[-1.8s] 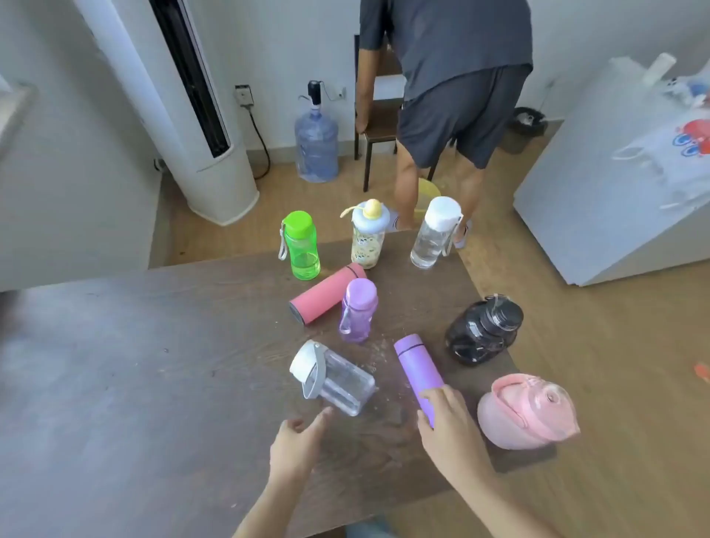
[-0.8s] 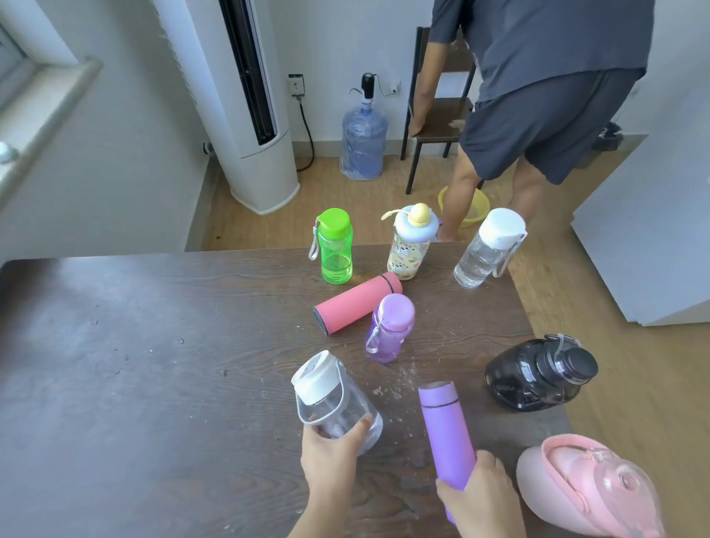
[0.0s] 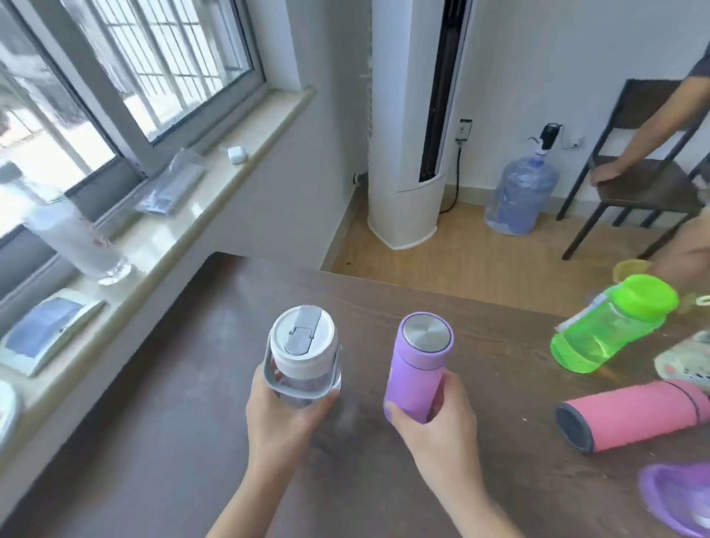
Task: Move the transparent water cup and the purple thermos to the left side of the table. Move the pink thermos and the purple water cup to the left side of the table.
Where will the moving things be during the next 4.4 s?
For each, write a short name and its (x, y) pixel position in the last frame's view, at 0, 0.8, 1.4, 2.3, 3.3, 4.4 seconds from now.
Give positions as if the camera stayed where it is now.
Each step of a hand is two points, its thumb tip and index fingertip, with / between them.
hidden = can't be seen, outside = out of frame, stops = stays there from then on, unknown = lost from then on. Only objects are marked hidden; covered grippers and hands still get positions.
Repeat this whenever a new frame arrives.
clear cup with gray handle: (304, 358) (212, 263) (219, 264) stops
purple thermos: (417, 369) (290, 263) (290, 268) stops
pink thermos: (632, 415) hidden hidden (643, 408) (402, 359) (162, 318)
translucent purple water cup: (679, 499) (679, 499) (679, 499) (679, 499) (523, 393) (264, 348)
left hand: (344, 380)/(301, 346) (242, 285)/(215, 262) (249, 325)/(231, 314) (622, 433)/(587, 392) (427, 408)/(400, 369) (196, 346)/(178, 325)
right hand: (387, 413)/(415, 383) (277, 295)/(301, 279) (311, 329)/(331, 304) (640, 520)/(704, 518) (477, 443)/(503, 424) (243, 387)/(272, 364)

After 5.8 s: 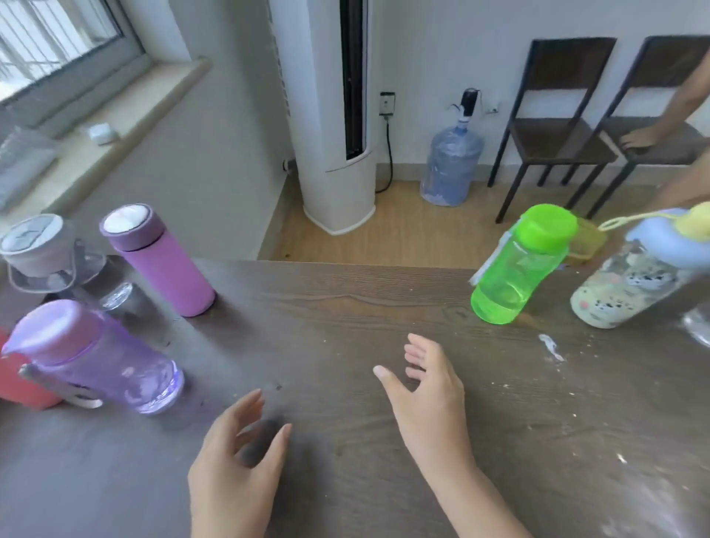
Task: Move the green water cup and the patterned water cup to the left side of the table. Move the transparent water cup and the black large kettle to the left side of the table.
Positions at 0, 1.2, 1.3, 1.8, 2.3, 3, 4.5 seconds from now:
green water cup: (521, 264) (478, 308) (423, 337) outside outside outside outside
patterned cup with blue and yellow lid: (641, 270) (614, 315) (561, 339) (177, 476) outside outside outside
clear cup with white lid: (699, 323) (699, 323) (699, 323) hidden hidden hidden outside
left hand: (290, 435)/(268, 395) (493, 363)/(457, 329) (446, 392)/(417, 358) outside/(64, 510) outside outside outside
right hand: (377, 370)/(408, 336) (555, 368)/(581, 346) (508, 398)/(531, 371) outside/(205, 499) outside/(63, 524) outside/(200, 478) outside

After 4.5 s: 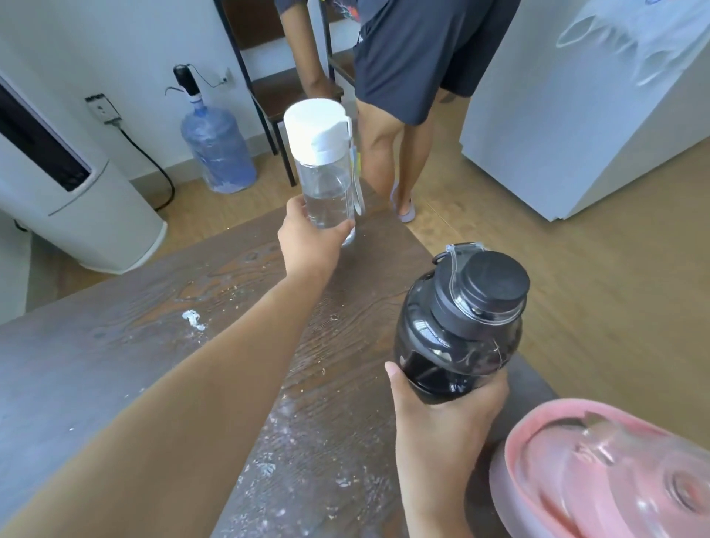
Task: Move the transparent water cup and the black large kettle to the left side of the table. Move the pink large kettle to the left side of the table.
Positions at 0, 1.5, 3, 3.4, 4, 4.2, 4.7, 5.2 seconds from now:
large black kettle: (459, 325) outside hidden hidden hidden hidden hidden hidden
large pink kettle: (599, 477) (599, 477) (599, 477) (599, 477) (599, 477) (599, 477) (553, 469) (138, 426)
left hand: (348, 217)/(307, 197) outside unknown
right hand: (385, 366)/(482, 346) outside outside outside outside outside outside/(596, 481) (188, 521)/(169, 429)

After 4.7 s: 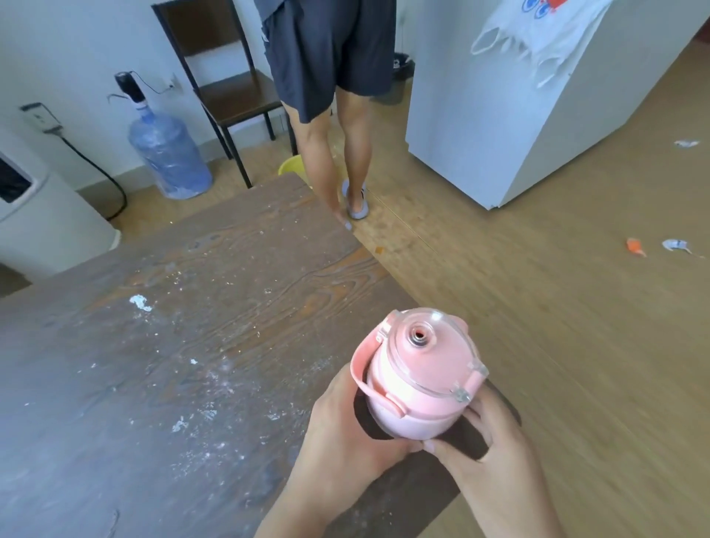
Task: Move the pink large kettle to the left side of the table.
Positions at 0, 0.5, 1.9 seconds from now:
large pink kettle: (419, 373) (64, 380) outside
left hand: (433, 449)/(398, 344) (114, 451)/(40, 369) outside
right hand: (425, 457)/(447, 376) (136, 453)/(113, 378) outside

